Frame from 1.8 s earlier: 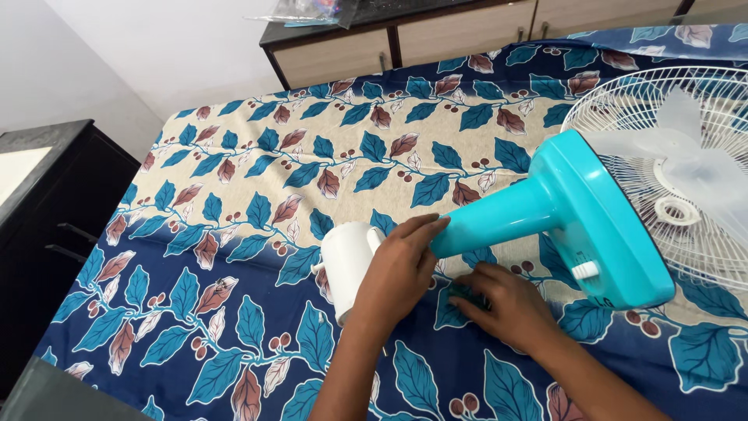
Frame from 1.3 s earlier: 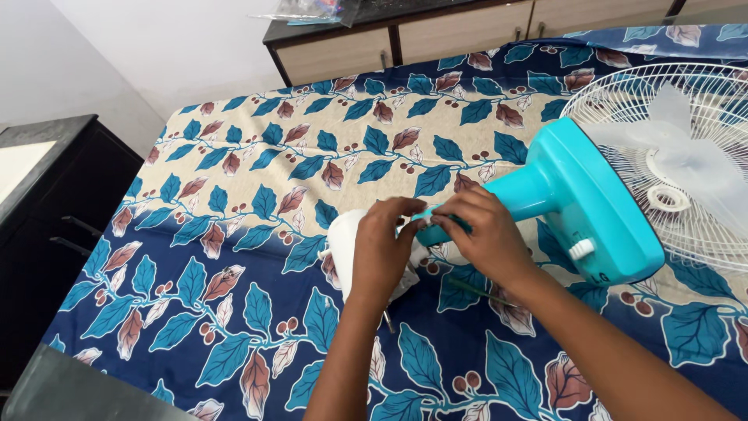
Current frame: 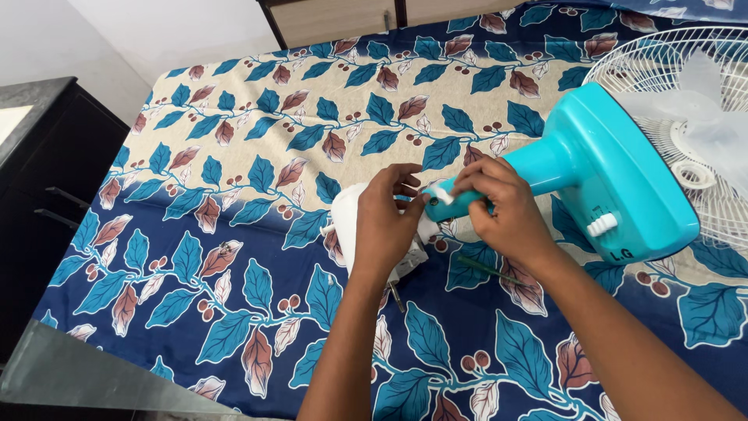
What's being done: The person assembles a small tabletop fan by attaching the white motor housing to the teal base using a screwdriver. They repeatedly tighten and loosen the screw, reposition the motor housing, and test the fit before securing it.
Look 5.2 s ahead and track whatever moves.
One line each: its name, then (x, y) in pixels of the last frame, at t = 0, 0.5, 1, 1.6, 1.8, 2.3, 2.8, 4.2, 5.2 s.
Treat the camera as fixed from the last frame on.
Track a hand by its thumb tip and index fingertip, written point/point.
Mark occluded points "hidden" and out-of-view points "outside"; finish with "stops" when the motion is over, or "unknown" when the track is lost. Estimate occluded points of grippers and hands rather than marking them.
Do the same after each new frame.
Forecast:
left hand: (428, 199)/(420, 169) (425, 193)/(414, 165) (429, 194)/(415, 167) (428, 202)/(412, 165) (423, 193)/(405, 164) (442, 208)/(429, 166) (444, 204)/(427, 169) (430, 207)/(432, 176) (449, 212)/(421, 169)
right hand: (479, 202)/(459, 196) (480, 202)/(465, 200) (483, 203)/(466, 203) (485, 201)/(466, 197) (485, 202)/(465, 191) (478, 202)/(451, 180) (475, 204)/(455, 202) (474, 201)/(458, 193) (485, 214)/(450, 207)

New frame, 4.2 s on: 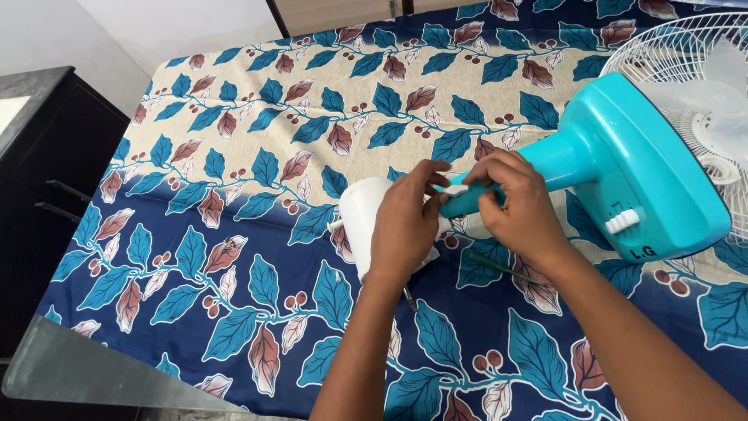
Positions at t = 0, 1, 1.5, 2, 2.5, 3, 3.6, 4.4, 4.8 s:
teal fan base with stand: (598, 161) (597, 161) (594, 162) (597, 160) (599, 164) (597, 163) (593, 171) (573, 165) (501, 177)
white motor housing: (362, 220) (362, 220) (362, 220) (362, 220) (362, 220) (362, 220) (358, 227) (373, 94) outside
small white wing knob: (455, 189) (448, 188) (446, 187) (448, 184) (453, 186) (450, 187) (452, 193) (486, 76) hidden
left hand: (442, 199)/(446, 166) (463, 205)/(434, 159) (457, 206)/(443, 156) (454, 204)/(441, 154) (439, 192)/(431, 155) (429, 199)/(448, 154) (415, 195)/(412, 156) (350, 307)/(338, 286) (353, 300)/(340, 277)
right hand: (489, 193)/(472, 184) (500, 207)/(464, 200) (498, 209)/(463, 203) (480, 197)/(457, 174) (496, 199)/(475, 192) (500, 208)/(467, 203) (489, 221)/(468, 175) (477, 141)/(483, 102) (470, 92)/(482, 78)

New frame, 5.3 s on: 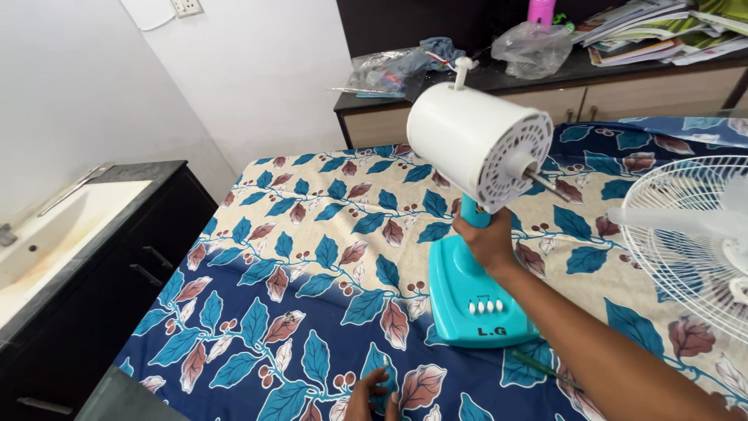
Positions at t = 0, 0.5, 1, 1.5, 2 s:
left hand: (393, 394)/(376, 369) (439, 307)/(408, 261) (478, 176)/(425, 105) (456, 156)/(427, 100) (449, 156)/(436, 95)
right hand: (456, 219)/(460, 214) (489, 226)/(487, 170) (516, 153)/(519, 119) (502, 152)/(513, 123) (501, 160)/(514, 130)

